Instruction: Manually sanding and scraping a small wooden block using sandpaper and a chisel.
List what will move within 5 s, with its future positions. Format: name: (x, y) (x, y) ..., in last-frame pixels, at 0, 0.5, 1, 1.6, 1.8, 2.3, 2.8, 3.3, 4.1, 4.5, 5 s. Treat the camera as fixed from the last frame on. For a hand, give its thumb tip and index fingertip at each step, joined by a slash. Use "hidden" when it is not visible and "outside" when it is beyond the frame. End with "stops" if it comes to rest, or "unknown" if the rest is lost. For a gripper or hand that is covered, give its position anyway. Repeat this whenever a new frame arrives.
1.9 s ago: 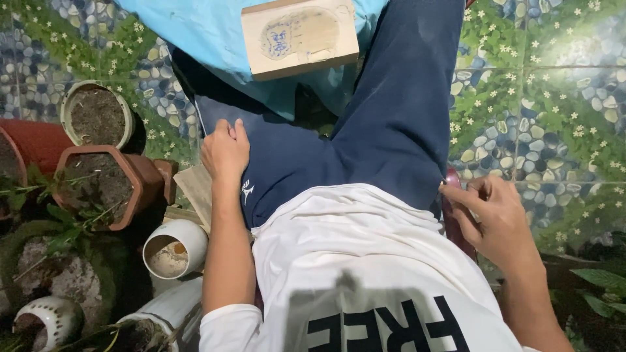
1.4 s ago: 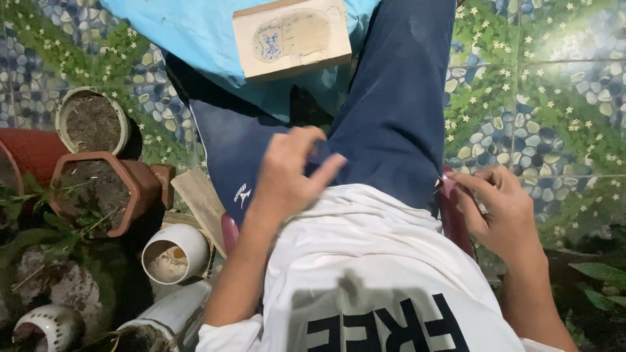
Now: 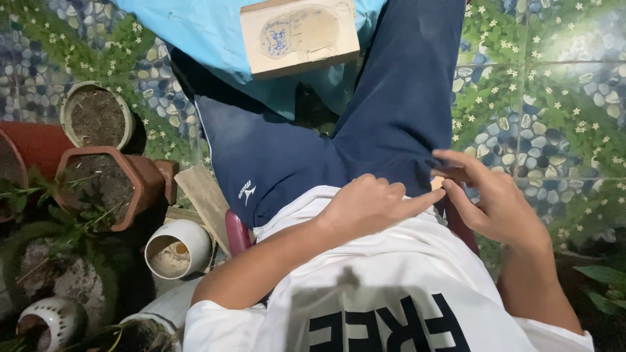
left hand: (394, 193)/(436, 191) (398, 190)/(425, 184) (403, 186)/(398, 205) (395, 185)/(393, 209) (395, 185)/(393, 210) (403, 186)/(394, 209) (400, 184)/(392, 208) (413, 184)/(394, 206) (340, 147)/(348, 162) (277, 129)/(285, 131) (225, 112)/(216, 117)
right hand: (447, 186)/(436, 157) (454, 187)/(444, 146) (463, 198)/(458, 184) (457, 198)/(444, 183) (462, 195)/(446, 183) (448, 189)/(443, 176) (428, 200)/(453, 183) (417, 211)/(448, 165) (429, 204)/(417, 150) (430, 195)/(423, 143) (439, 183)/(445, 129)

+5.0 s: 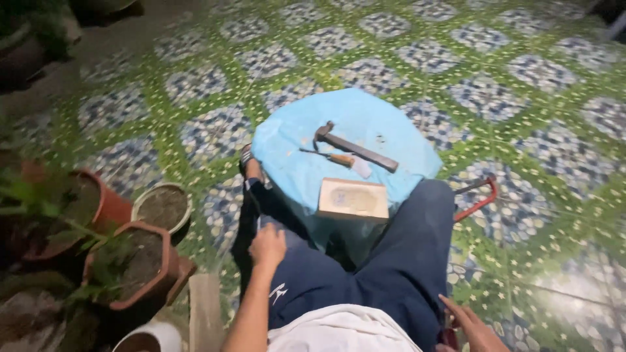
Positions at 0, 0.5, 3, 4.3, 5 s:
chisel with wooden handle: (328, 155) (328, 155) (328, 155) (384, 192) (382, 218)
left hand: (282, 231)/(273, 233) (262, 203)/(231, 213) (264, 177)/(251, 177) (303, 176)/(287, 164) (391, 194)/(392, 197)
right hand: (439, 345)/(443, 296) (419, 250)/(439, 224) unknown

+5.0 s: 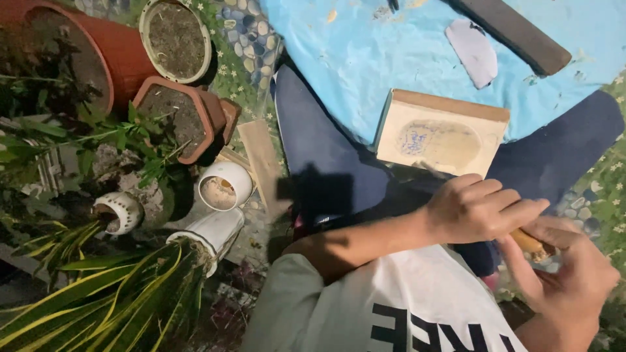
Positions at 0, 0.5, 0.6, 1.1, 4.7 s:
chisel with wooden handle: (494, 217) (500, 197) (501, 196) (499, 188) (516, 176)
claw hammer with dark handle: (501, 22) (501, 22) (501, 22) (501, 22) (624, 320)
left hand: (534, 205)/(534, 204) (541, 183)/(540, 189) (538, 183)/(542, 187) (547, 179)/(529, 189) (560, 170)/(541, 174)
right hand: (505, 243)/(535, 228) (512, 235)/(536, 208) (518, 234)/(530, 208) (525, 223)/(524, 216) (602, 307)/(592, 323)

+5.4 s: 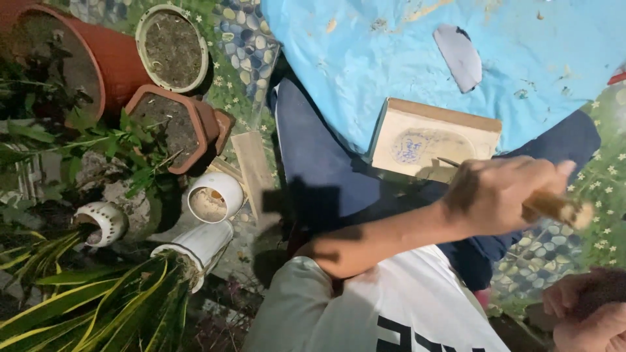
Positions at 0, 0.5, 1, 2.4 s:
chisel with wooden handle: (514, 191) (512, 187) (503, 176) (496, 176)
claw hammer with dark handle: (599, 295) (599, 291) (587, 279) (579, 243)
left hand: (567, 190)/(543, 193) (561, 175)/(546, 182) (551, 162)/(531, 173) (544, 168)/(537, 175)
right hand: (609, 302)/(590, 271) (580, 296)/(591, 274) (603, 282)/(582, 256) (559, 276)/(551, 285)

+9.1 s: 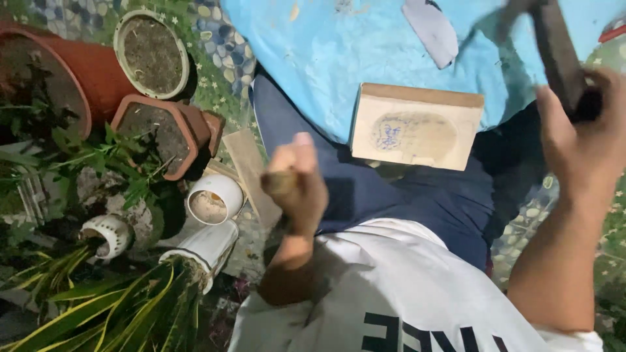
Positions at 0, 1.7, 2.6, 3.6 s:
chisel with wooden handle: (284, 186) (264, 138) (437, 225) (473, 164)
claw hammer with dark handle: (556, 49) (507, 39) stops
left hand: (302, 144)/(313, 169) (263, 128)/(268, 148) (459, 205)/(438, 213) (510, 149)/(521, 143)
right hand: (542, 88)/(576, 77) (513, 252)/(508, 210) (432, 242)/(442, 210) (492, 192)/(515, 175)

